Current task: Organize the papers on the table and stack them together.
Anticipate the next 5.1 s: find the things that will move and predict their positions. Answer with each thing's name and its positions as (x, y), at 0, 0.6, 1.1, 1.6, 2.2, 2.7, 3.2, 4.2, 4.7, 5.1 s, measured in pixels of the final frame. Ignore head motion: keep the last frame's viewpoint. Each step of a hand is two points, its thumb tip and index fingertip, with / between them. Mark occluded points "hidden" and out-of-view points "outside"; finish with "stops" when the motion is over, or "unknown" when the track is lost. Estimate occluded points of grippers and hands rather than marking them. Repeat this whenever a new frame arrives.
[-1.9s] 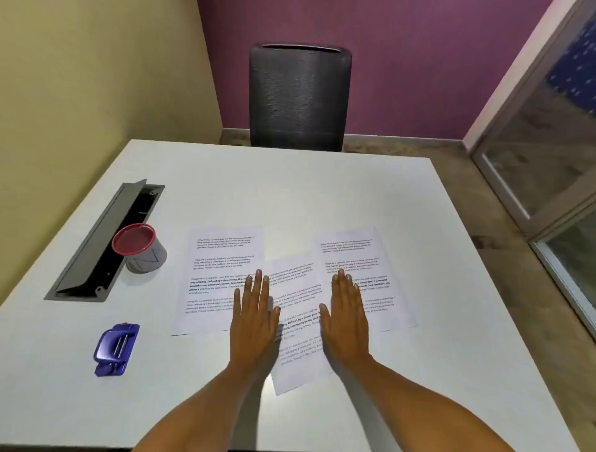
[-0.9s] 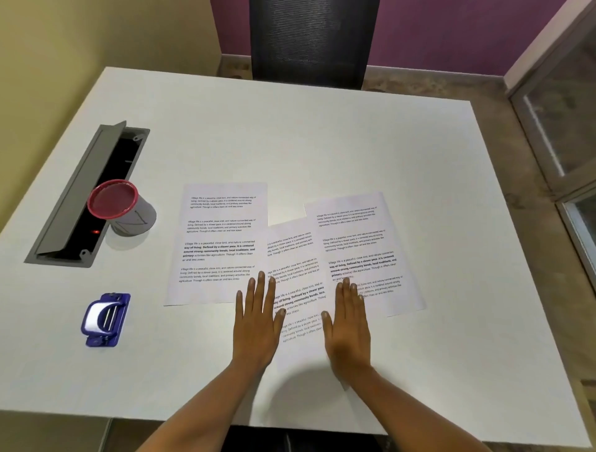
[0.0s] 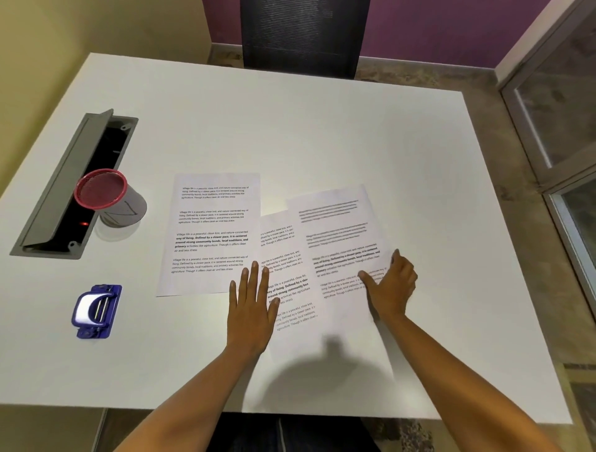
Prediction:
printed paper sheet: (343, 253) (320, 266) (308, 277) (309, 282) (344, 264) (256, 236) (256, 253) (257, 256) (258, 256) (252, 250)
printed paper sheet: (292, 281) (292, 281) (292, 281) (300, 290) (330, 263) (243, 237) (244, 254) hidden hidden hidden
printed paper sheet: (212, 232) (212, 232) (212, 232) (212, 232) (212, 232) (213, 234) (231, 251) (242, 254) stops
left hand: (273, 297)/(261, 270) (277, 298)/(260, 270) (280, 300)/(262, 271) (279, 303)/(264, 273) (212, 291)/(198, 269) (197, 314)/(201, 275) (185, 288)/(187, 271) (217, 288)/(212, 271) (224, 288)/(215, 268) (224, 287)/(215, 265)
right hand: (358, 275)/(396, 255) (329, 295)/(380, 269) (322, 298)/(349, 280) (347, 304)/(345, 293) (377, 291)/(381, 278) (294, 265)/(296, 252) (290, 273)/(305, 265) (280, 275)/(291, 271) (264, 263)/(288, 260) (250, 257)/(250, 250)

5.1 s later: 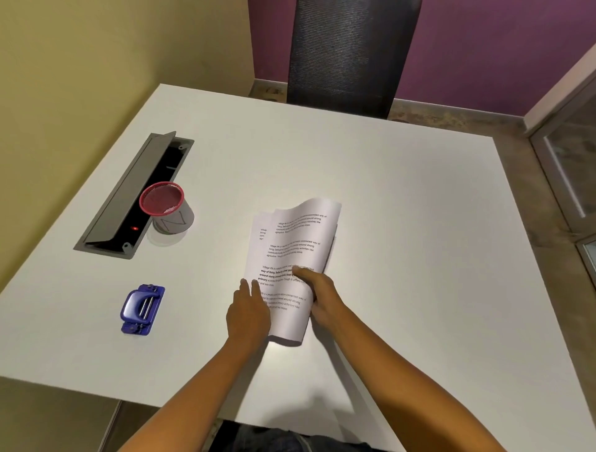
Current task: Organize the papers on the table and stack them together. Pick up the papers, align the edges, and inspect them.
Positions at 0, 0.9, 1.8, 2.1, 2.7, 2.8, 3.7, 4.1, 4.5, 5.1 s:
printed paper sheet: (292, 266) (321, 241) (345, 222) (346, 229) (349, 235) (349, 236) (318, 233) (326, 214) (339, 235) (341, 248)
printed paper sheet: (277, 268) (306, 243) hidden hidden hidden hidden hidden hidden hidden hidden
left hand: (258, 299)/(251, 278) (269, 236)/(264, 230) (296, 200)/(300, 200) (299, 207)/(303, 206) (305, 220)/(307, 211) (306, 224)/(309, 215) (277, 234)/(275, 222) (281, 235)/(282, 224) (265, 220)/(269, 211) (273, 239)/(278, 236)
right hand: (289, 273)/(287, 267) (361, 250)/(357, 232) (389, 233)/(397, 222) (392, 234)/(400, 223) (389, 243)/(401, 229) (389, 246)/(397, 233) (371, 274)/(387, 268) (376, 268)/(382, 255) (402, 259)/(403, 253) (400, 261)/(409, 249)

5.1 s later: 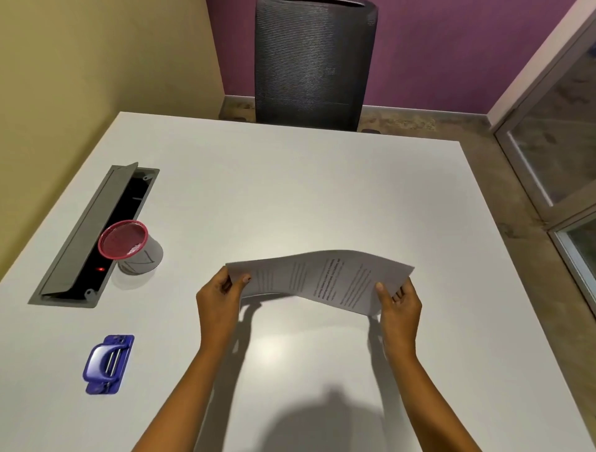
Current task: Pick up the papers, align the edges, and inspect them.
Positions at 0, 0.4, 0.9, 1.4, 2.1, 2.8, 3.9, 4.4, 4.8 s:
printed paper sheet: (317, 278) (318, 280) (315, 283) (310, 283) (313, 238) (312, 248) (324, 265) (286, 249) (304, 242)
left hand: (245, 276)/(249, 274) (248, 279)/(248, 281) (243, 285)/(243, 289) (245, 280)/(248, 280) (219, 269)/(221, 259) (262, 242)/(261, 231) (276, 258)/(280, 259) (233, 262)/(234, 256) (226, 270)/(220, 252)
right hand: (379, 284)/(386, 272) (385, 289)/(389, 277) (384, 292)/(386, 279) (382, 294)/(393, 282) (354, 270)/(344, 261) (364, 256)/(360, 249) (369, 269)/(369, 260) (354, 288)/(351, 284) (378, 273)/(373, 262)

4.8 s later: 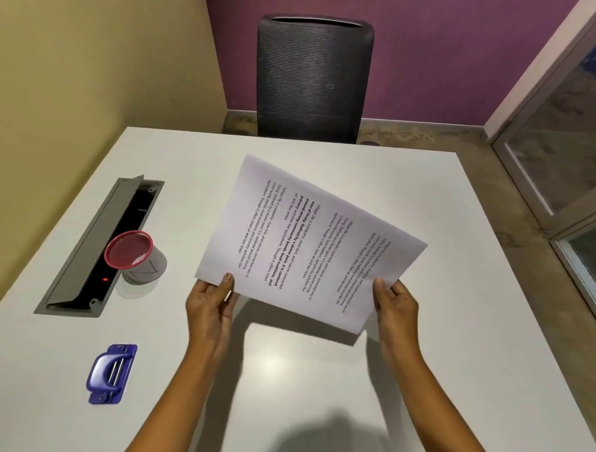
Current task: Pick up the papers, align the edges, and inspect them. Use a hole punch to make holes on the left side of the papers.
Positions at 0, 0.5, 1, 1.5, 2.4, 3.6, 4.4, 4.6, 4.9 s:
printed paper sheet: (305, 250) (312, 262) (311, 287) (313, 287) (295, 282) (299, 340) (309, 345) (315, 346) (317, 347)
blue hole punch: (111, 374) (111, 374) (111, 374) (111, 374) (111, 374) (109, 372) (211, 343) (235, 341) (242, 345)
left hand: (230, 278)/(224, 261) (235, 264)/(237, 250) (237, 279)/(240, 268) (240, 288)/(242, 276) (239, 328)/(236, 320) (106, 377)/(97, 361) (211, 336)/(208, 330) (236, 334)/(231, 329) (243, 337)/(240, 333)
right hand: (378, 281)/(373, 269) (384, 270)/(383, 261) (382, 284)/(380, 277) (381, 285)/(381, 273) (327, 325)/(330, 315) (342, 353)/(340, 342) (353, 362)/(351, 350) (360, 364)/(357, 352) (362, 364)/(359, 353)

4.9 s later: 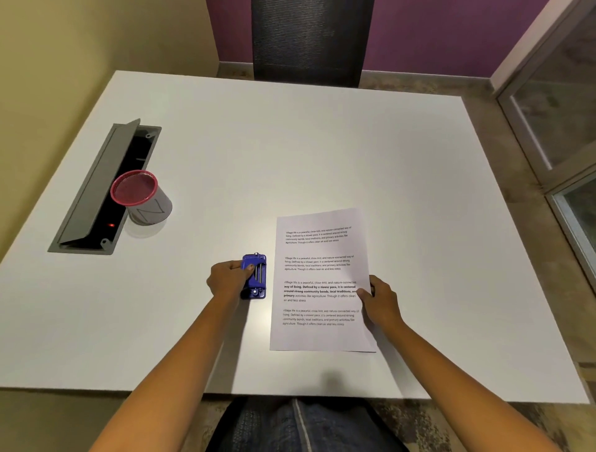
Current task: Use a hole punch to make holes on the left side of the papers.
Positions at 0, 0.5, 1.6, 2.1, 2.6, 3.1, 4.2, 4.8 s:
printed paper sheet: (320, 278) (318, 275) (301, 278) stops
left hand: (251, 268)/(248, 266) (246, 268)/(243, 268) (246, 269)/(243, 269) (247, 269)/(244, 273) (247, 268)/(243, 273) (246, 269)/(242, 275) (243, 274)/(233, 276) (242, 275)/(237, 276)
right hand: (363, 291)/(360, 282) (357, 289)/(355, 283) (340, 290)/(338, 286) (342, 289)/(338, 285) (341, 287)/(338, 282) (340, 286)/(337, 280) (343, 287)/(348, 290) (344, 286)/(352, 288)

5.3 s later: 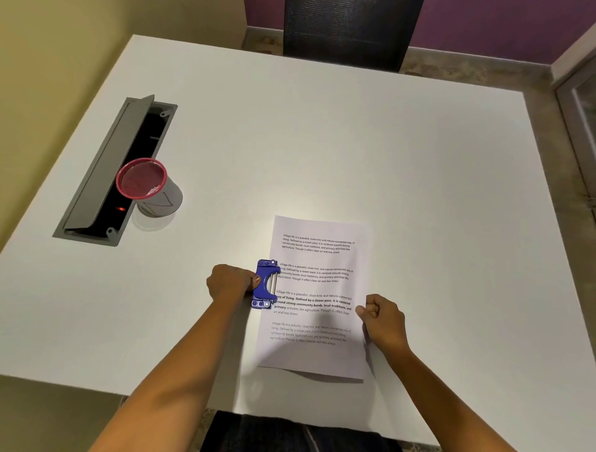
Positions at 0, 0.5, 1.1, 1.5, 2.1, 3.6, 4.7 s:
printed paper sheet: (315, 294) (317, 293) (336, 292) (347, 279) (366, 251) (366, 264) (390, 258)
blue hole punch: (264, 283) (266, 285) (258, 285) (257, 288) (259, 326) stops
left hand: (252, 284)/(252, 282) (253, 281)/(249, 284) (249, 275)/(248, 273) (252, 266)/(253, 258) (299, 271)/(291, 274) (264, 218)/(268, 224) (293, 279)/(295, 286)
right hand: (360, 308)/(370, 316) (363, 310)/(373, 318) (381, 313)/(392, 318) (392, 304)/(397, 304) (421, 286)/(421, 282) (438, 307)/(438, 304) (453, 298)/(454, 294)

